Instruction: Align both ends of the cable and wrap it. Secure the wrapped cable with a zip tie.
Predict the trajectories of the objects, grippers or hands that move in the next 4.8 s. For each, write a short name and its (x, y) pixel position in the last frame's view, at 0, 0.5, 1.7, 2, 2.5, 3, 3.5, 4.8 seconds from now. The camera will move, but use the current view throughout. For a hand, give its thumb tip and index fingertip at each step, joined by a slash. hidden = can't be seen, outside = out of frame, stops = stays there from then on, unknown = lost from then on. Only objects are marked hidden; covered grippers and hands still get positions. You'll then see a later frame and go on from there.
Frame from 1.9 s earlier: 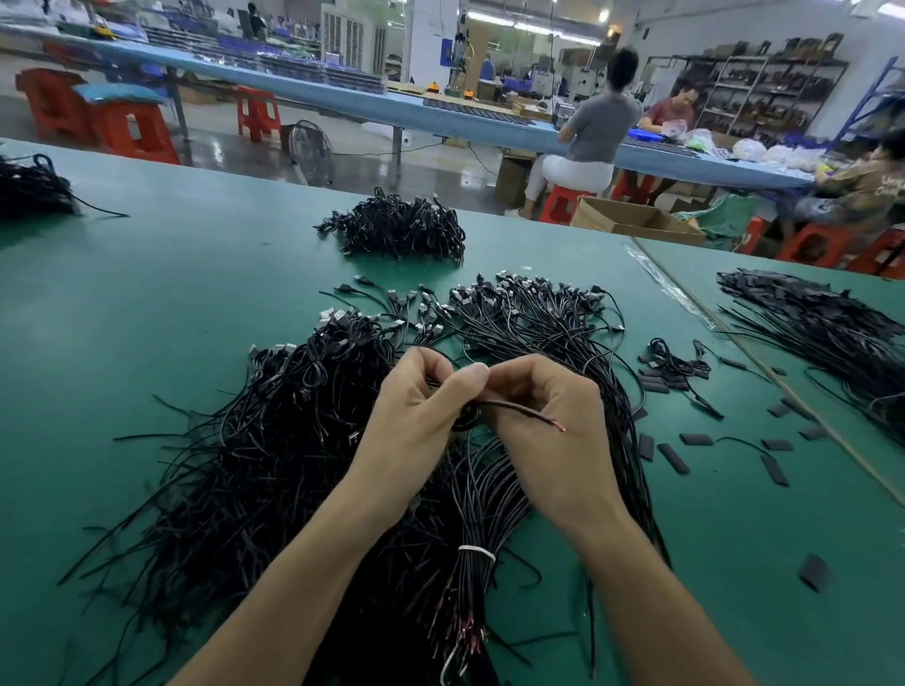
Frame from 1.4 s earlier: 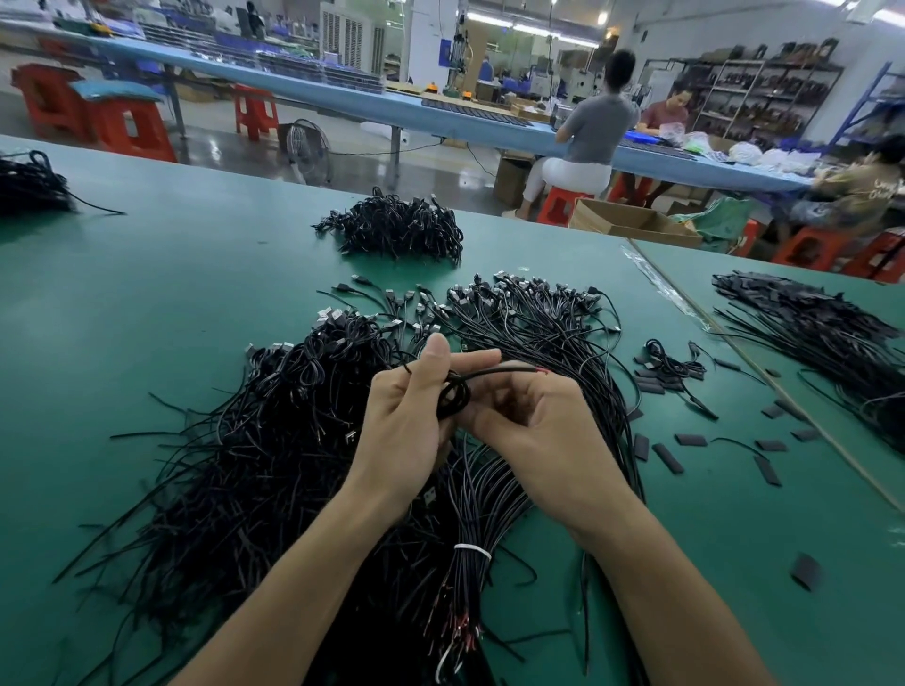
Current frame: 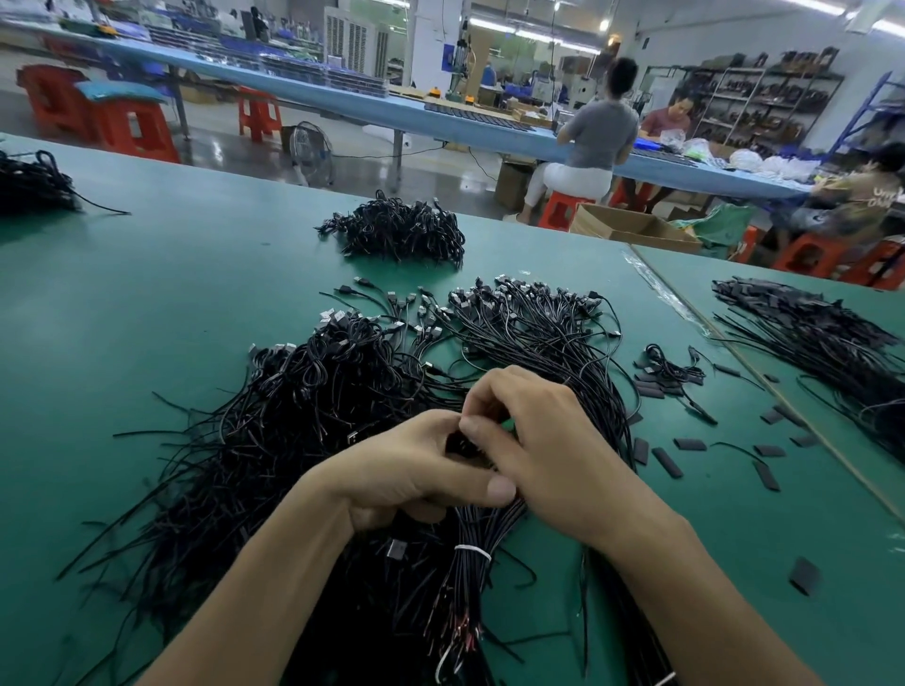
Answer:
black USB cable: (461, 447) (479, 450) (463, 470) (468, 451) (467, 454) (482, 374) (495, 356) (472, 385)
left hand: (518, 492)/(505, 472) (497, 494)/(507, 495) (490, 502)/(498, 491) (508, 487)/(501, 476) (489, 470)/(488, 481) (489, 378)/(497, 354) (486, 373)/(509, 345) (418, 325)/(509, 359)
right hand: (460, 417)/(463, 428) (464, 445)/(461, 431) (455, 453)/(449, 455) (475, 432)/(470, 432) (464, 443)/(458, 429) (493, 373)/(479, 386) (492, 368)/(482, 379) (481, 392)/(476, 407)

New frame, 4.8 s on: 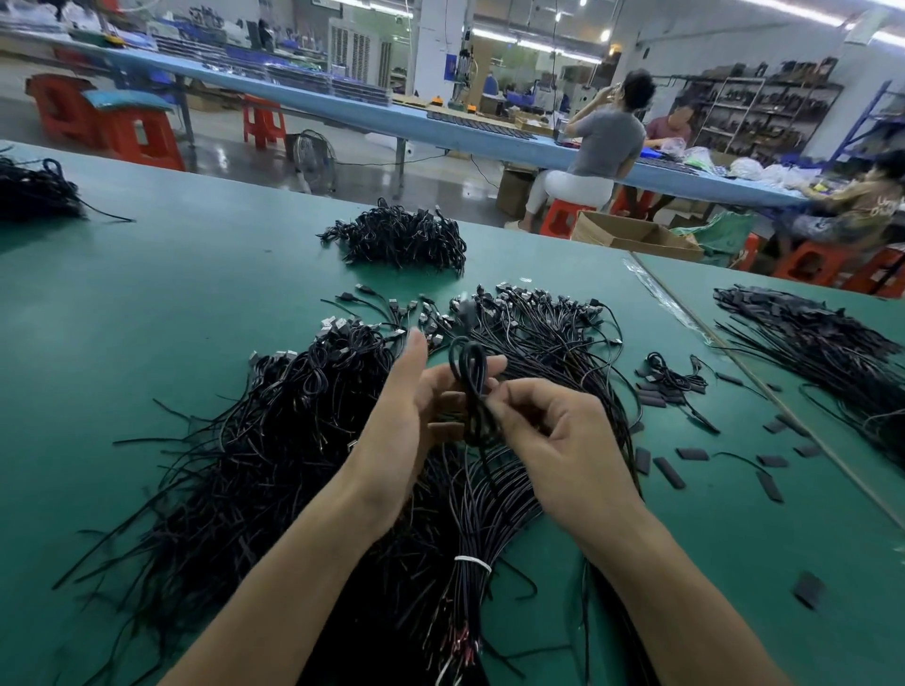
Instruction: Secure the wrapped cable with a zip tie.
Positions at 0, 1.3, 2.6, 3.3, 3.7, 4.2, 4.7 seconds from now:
black USB cable: hidden hidden (470, 440) (509, 426) (424, 428) (468, 360) (478, 415)
left hand: (420, 336)/(511, 370) (490, 426)/(484, 388) (464, 446)/(507, 408) (513, 408)/(482, 427) (346, 306)/(377, 358) (417, 302)/(368, 343) (478, 431)/(458, 421)
right hand: (483, 403)/(478, 419) (475, 414)/(470, 424) (471, 425)/(466, 435) (533, 431)/(538, 486) (501, 495)/(530, 522) (583, 421)/(566, 432) (468, 430)/(456, 389)

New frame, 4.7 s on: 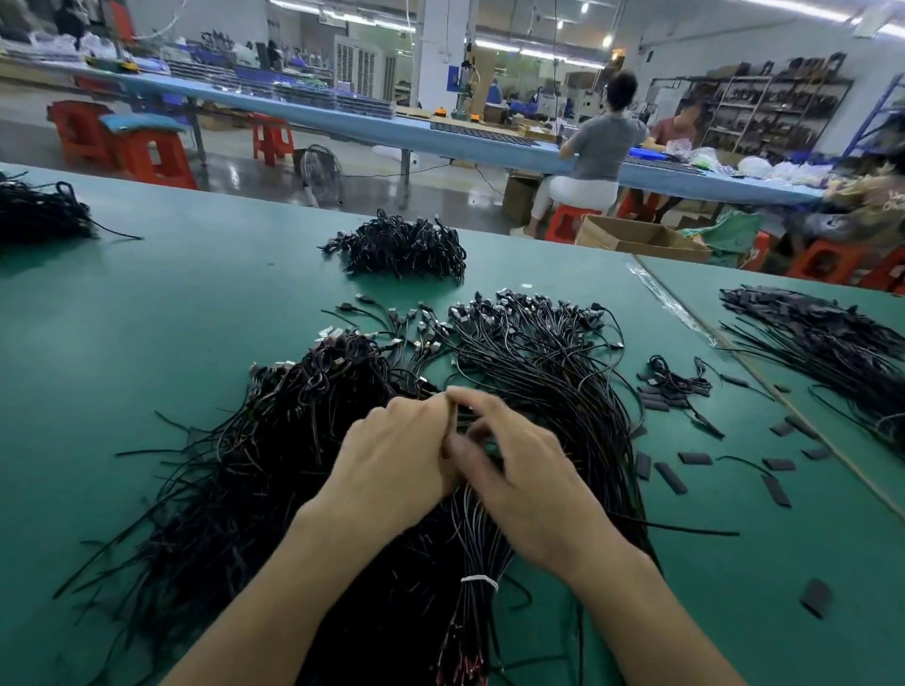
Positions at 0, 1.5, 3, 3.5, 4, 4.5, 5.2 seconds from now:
black USB cable: (464, 421) (423, 438) (411, 412) (462, 470) (439, 471) (453, 461) (415, 411)
left hand: (466, 438)/(445, 428) (424, 347)/(455, 383) (446, 350)/(436, 411) (487, 418)/(484, 482) (476, 402)/(422, 469) (471, 381)/(491, 451) (416, 355)/(434, 426)
right hand: (452, 437)/(441, 396) (442, 459)/(436, 482) (464, 413)/(450, 449) (463, 463)/(475, 485) (468, 427)/(471, 429) (470, 397)/(463, 402) (459, 432)/(450, 422)

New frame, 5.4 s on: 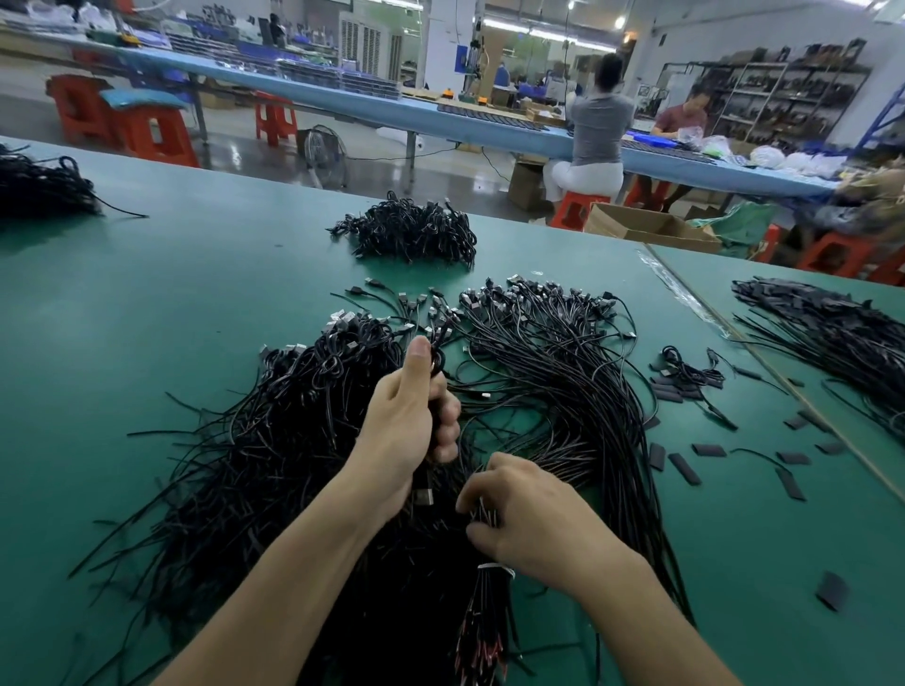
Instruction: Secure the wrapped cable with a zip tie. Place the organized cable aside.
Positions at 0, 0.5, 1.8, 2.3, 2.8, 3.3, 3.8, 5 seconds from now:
black USB cable: (433, 389) (426, 377) (470, 388) (477, 453) (501, 474) (500, 486) (500, 508) (510, 419)
left hand: (424, 333)/(437, 404) (400, 321)/(445, 399) (444, 327)/(520, 361) (499, 421)/(505, 475) (535, 518)/(545, 520) (532, 529)/(523, 538) (547, 564)/(498, 535) (526, 404)/(519, 347)
right hand: (462, 516)/(450, 502) (485, 476)/(477, 466) (496, 408)/(492, 398) (475, 433)/(475, 436) (491, 456)/(477, 436) (486, 463)/(488, 460) (491, 489)/(498, 493) (506, 392)/(491, 411)

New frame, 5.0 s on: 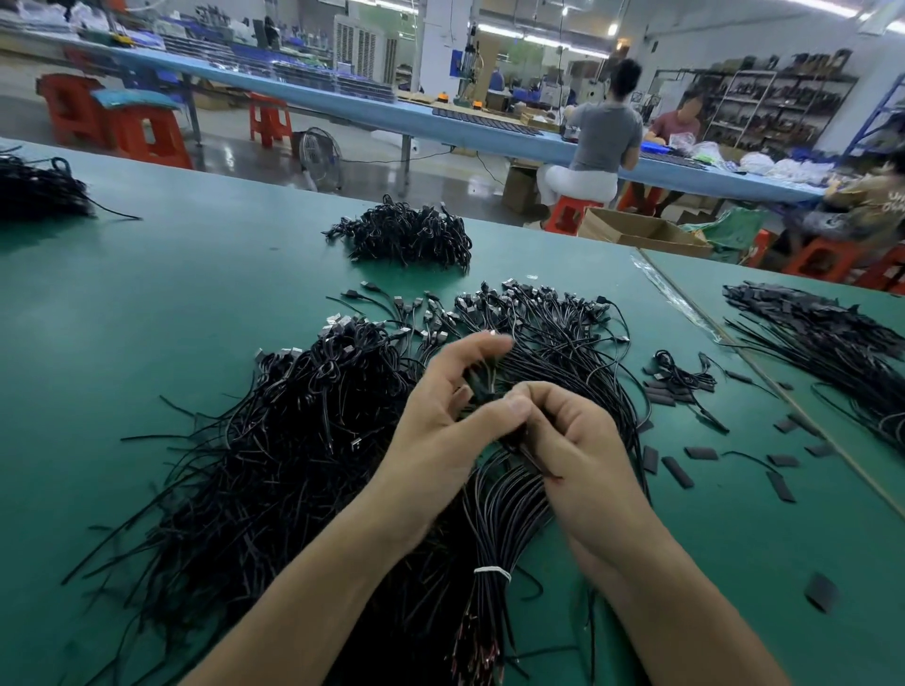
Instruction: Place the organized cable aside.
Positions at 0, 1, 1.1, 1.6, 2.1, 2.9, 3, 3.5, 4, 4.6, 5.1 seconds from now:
black USB cable: (506, 424) (526, 423) (543, 421) (486, 422) (521, 408) (322, 371) hidden hidden hidden hidden hidden
black USB cable: hidden hidden hidden hidden hidden hidden hidden (444, 412) (455, 408) (461, 391) (424, 374)
left hand: (522, 409)/(515, 353) (490, 413)/(527, 420) (520, 420)/(538, 418) (449, 339)/(537, 404) (538, 443)/(507, 387) (343, 363)/(294, 376) (359, 362)/(295, 355) (419, 417)/(442, 374) (436, 357)/(416, 399) (432, 314)/(372, 373) (355, 266)/(346, 299)
right hand: (503, 397)/(487, 416) (521, 397)/(515, 415) (543, 392)/(535, 405) (496, 420)/(495, 434) (528, 401)/(522, 414) (465, 453)/(480, 457) (447, 445)/(464, 450) (456, 425)/(448, 444) (496, 429)/(534, 479) (530, 425)/(514, 446) (472, 493)/(465, 492)

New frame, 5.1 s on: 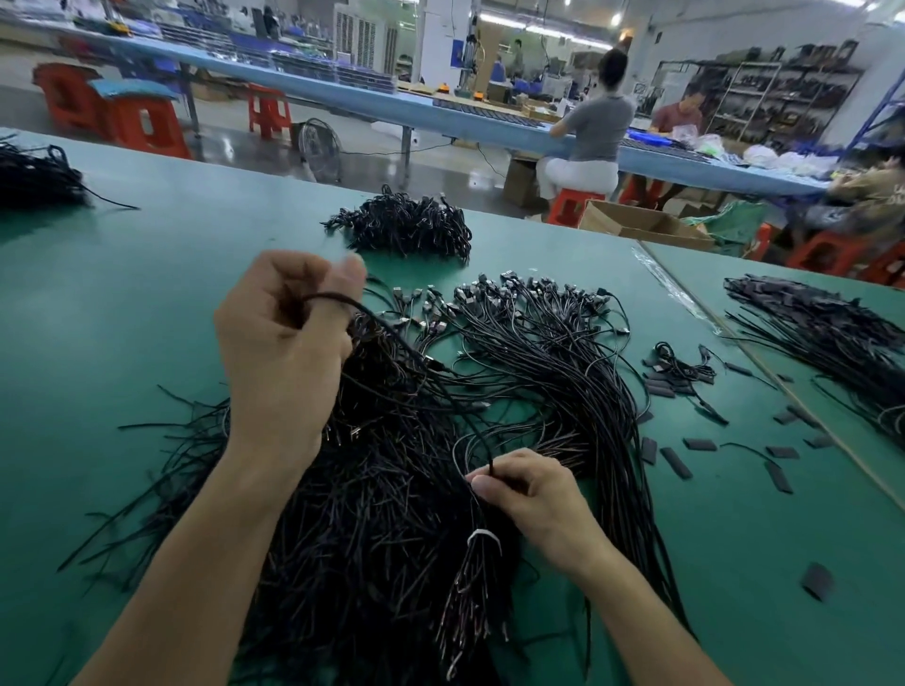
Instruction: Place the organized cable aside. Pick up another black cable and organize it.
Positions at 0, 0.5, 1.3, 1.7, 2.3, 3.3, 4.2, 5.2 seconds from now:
black USB cable: (421, 361) (468, 354) (515, 382) (465, 388) (504, 442) (432, 387) (406, 380) (429, 444)
left hand: (350, 249)/(342, 282) (392, 295)/(373, 349) (450, 368)/(415, 391) (490, 387)/(463, 392) (526, 374)/(490, 462) (404, 301)/(475, 310) (398, 292)/(432, 338) (478, 367)/(421, 435)
right hand: (470, 481)/(463, 481) (571, 438)/(569, 406) (588, 385)/(572, 378) (477, 402)/(457, 377) (503, 393)/(488, 413) (458, 427)/(448, 449) (454, 417)/(439, 439) (476, 413)/(488, 400)

